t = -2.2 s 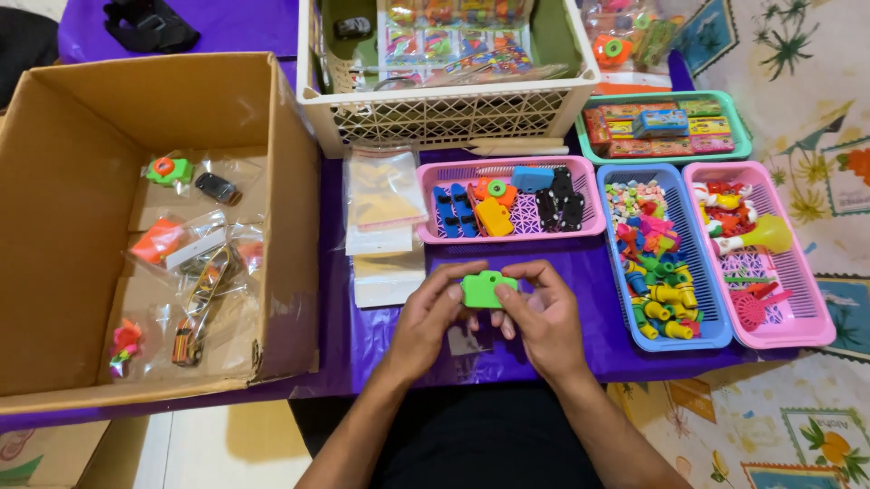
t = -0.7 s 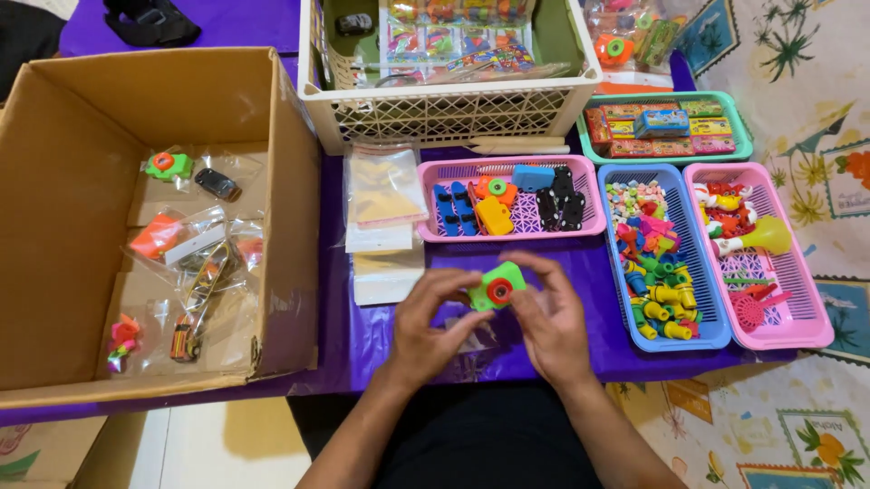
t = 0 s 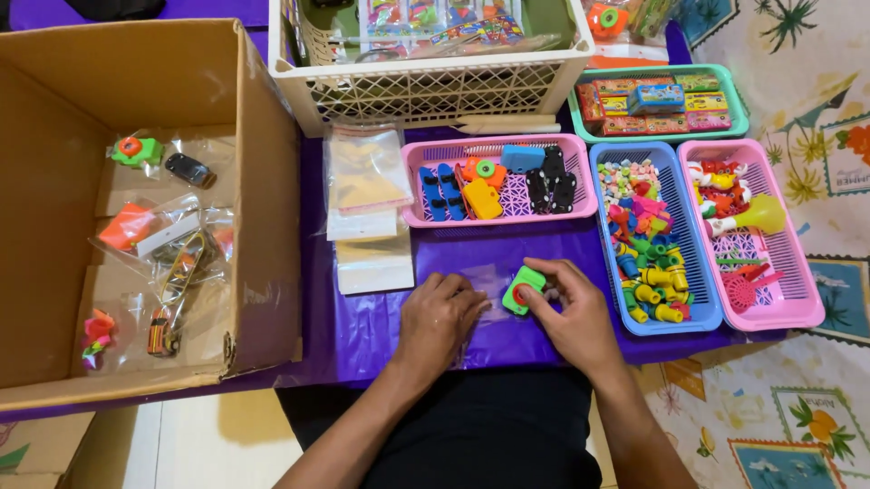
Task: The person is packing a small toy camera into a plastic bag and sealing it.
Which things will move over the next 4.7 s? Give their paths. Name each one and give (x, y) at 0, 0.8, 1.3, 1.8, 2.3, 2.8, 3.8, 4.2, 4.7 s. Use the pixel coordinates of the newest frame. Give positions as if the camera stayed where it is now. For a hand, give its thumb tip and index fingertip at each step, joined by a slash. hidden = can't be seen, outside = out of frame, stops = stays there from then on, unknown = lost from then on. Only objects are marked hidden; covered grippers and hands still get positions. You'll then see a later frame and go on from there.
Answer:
green toy camera: (525, 291) (516, 289) (505, 302) (496, 303) (491, 306) (485, 307) (475, 311) (474, 313) (473, 318)
small clear plastic bag: (484, 307) (483, 299) (482, 304) (482, 308) (481, 309) (479, 308) (475, 314) (472, 317) (471, 324)
left hand: (486, 302)/(484, 300) (489, 294)/(485, 291) (488, 308)/(481, 284) (498, 333)/(488, 278) (497, 334)/(496, 282) (496, 335)/(497, 283) (489, 341)/(485, 283) (496, 345)/(483, 273) (496, 347)/(486, 275)
right hand: (520, 289)/(526, 259) (517, 287)/(528, 260) (514, 291)/(515, 272) (506, 296)/(505, 277) (515, 290)/(508, 274) (515, 294)/(507, 279) (502, 299)/(497, 293) (488, 306)/(492, 296) (481, 308)/(487, 313)

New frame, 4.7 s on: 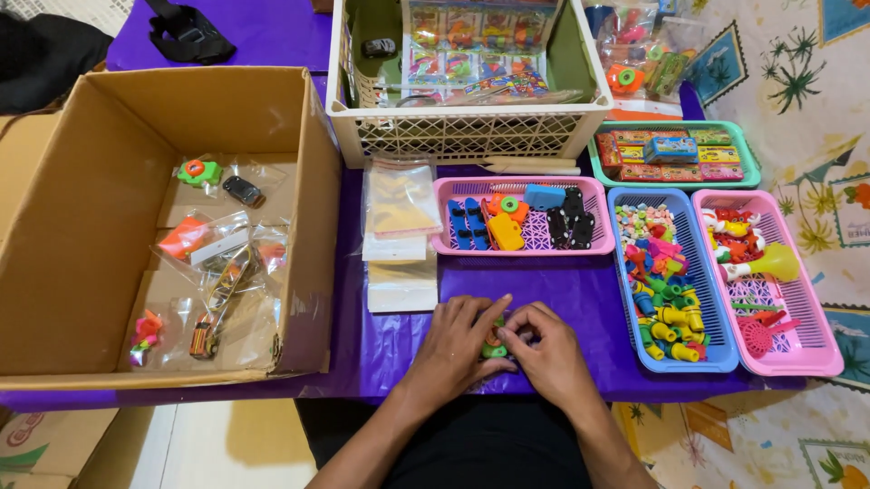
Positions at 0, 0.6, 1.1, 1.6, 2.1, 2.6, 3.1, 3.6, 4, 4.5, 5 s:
green toy camera: (495, 340) (514, 327) (507, 318) (504, 319) (500, 319) (487, 317) (477, 323) (472, 330) (497, 328) (492, 320) (506, 321)
small clear plastic bag: (492, 345) (503, 327) (495, 317) (494, 315) (495, 316) (494, 315) (490, 319) (488, 326) (513, 316) (498, 299) (501, 301)
left hand: (516, 369)/(509, 298) (509, 337)/(496, 294) (504, 331)/(502, 299) (502, 330)/(504, 301) (448, 290)/(504, 292) (448, 291)/(487, 277) (445, 290)/(490, 276) (444, 293)/(495, 282) (500, 331)/(498, 300) (482, 315)/(487, 295) (486, 320)/(487, 307)
right hand: (502, 331)/(507, 336) (528, 325)/(534, 325) (528, 327)/(528, 310) (527, 327)/(529, 312) (526, 327)/(522, 314) (518, 332)/(511, 315) (519, 330)/(509, 312) (504, 339)/(493, 319) (527, 320)/(535, 282) (519, 321)/(523, 325) (527, 322)/(535, 315)

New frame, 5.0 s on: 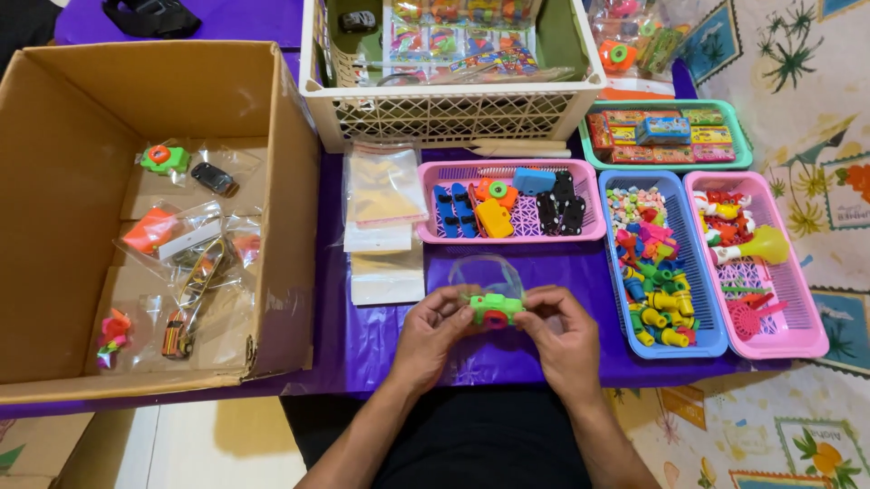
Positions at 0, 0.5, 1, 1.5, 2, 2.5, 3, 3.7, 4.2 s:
green toy camera: (495, 311) (491, 314) (489, 315) (493, 318) (494, 323) (495, 318) (497, 330) (498, 345) (497, 344)
small clear plastic bag: (489, 291) (488, 293) (487, 290) (497, 295) (494, 299) (495, 301) (497, 305) (497, 326) (500, 326)
left hand: (474, 311)/(475, 297) (468, 304)/(470, 279) (468, 307)/(474, 289) (474, 310)/(473, 282) (471, 305)/(467, 289) (464, 300)/(466, 299) (475, 306)/(471, 308) (471, 325)/(458, 333) (475, 325)/(473, 318)
right hand: (516, 311)/(524, 304) (521, 313)/(525, 311) (522, 310)/(523, 304) (518, 308)/(520, 307) (521, 305)/(519, 307) (531, 301)/(528, 309) (529, 299)/(525, 310) (519, 326)/(525, 333) (517, 323)/(525, 315)

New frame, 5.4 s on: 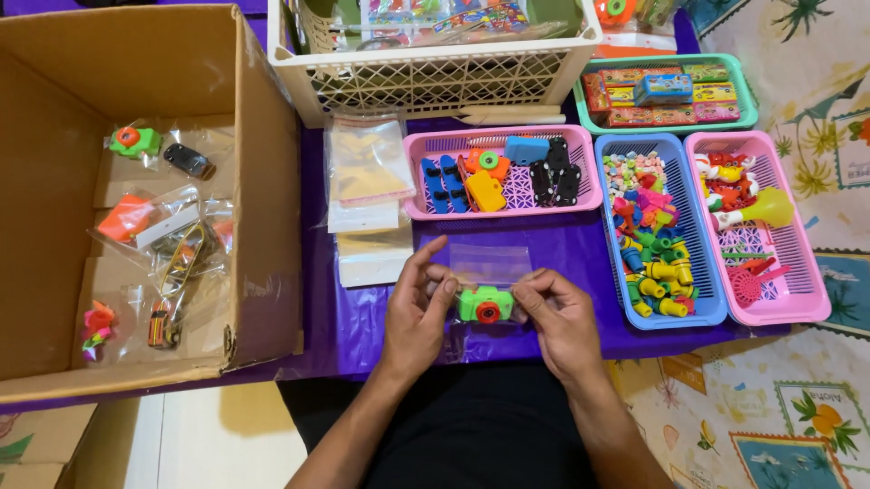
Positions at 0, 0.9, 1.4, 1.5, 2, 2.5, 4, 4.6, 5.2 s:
green toy camera: (485, 306) (470, 297) (485, 329) stops
small clear plastic bag: (488, 287) (464, 270) (483, 305) (485, 309) stops
left hand: (450, 282)/(438, 238) (452, 278)/(457, 265) (471, 295)/(477, 296) (471, 302)/(472, 307) (465, 310)/(445, 278) (466, 316)/(483, 310) (445, 316)/(467, 306) (429, 327)/(459, 303) (435, 323)/(467, 302)
right hand: (519, 285)/(520, 295) (506, 303)/(506, 309) (510, 289)/(511, 296) (510, 291)/(511, 298) (512, 298)/(516, 292) (512, 300)/(529, 273) (536, 301)/(513, 305) stops

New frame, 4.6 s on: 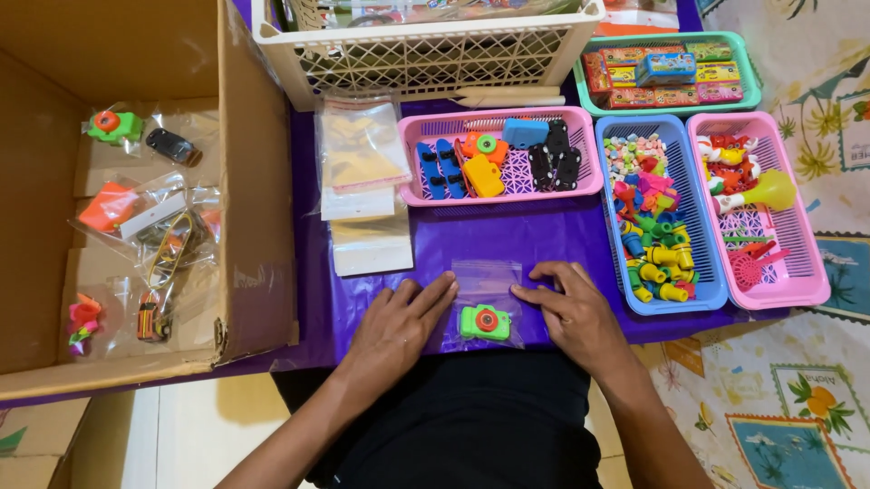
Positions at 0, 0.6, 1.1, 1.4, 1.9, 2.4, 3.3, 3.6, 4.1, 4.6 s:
thin clear adhesive backing strip: hidden hidden hidden hidden (457, 273) (476, 268) (544, 251) (545, 245) hidden hidden
right hand: (537, 288)/(514, 293) (535, 284)/(513, 290) (464, 278)/(467, 274) (457, 275)/(463, 273) (456, 269)/(464, 263) (479, 257)/(484, 252) (577, 243)/(580, 243) (579, 229)/(582, 227) (533, 126)/(540, 130) (494, 84)/(495, 89)

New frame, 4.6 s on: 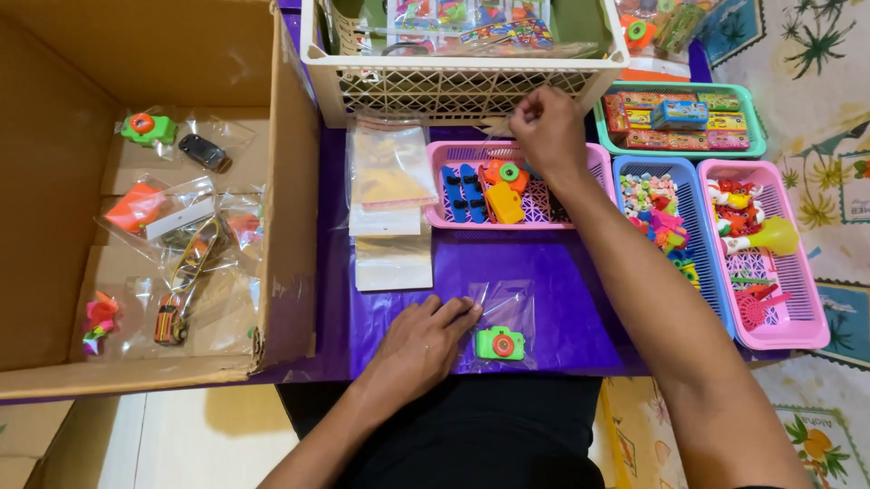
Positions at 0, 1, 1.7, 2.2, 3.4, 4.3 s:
left hand: (455, 333)/(478, 306) (456, 327)/(479, 305) (471, 310)/(469, 295) (475, 301)/(461, 265) (478, 303)/(471, 265) (481, 304)/(478, 263)
right hand: (519, 113)/(519, 119) (527, 205)/(522, 178) (508, 300)/(510, 259) (505, 302)/(510, 260) (523, 283)/(522, 268) (524, 288)/(526, 278)

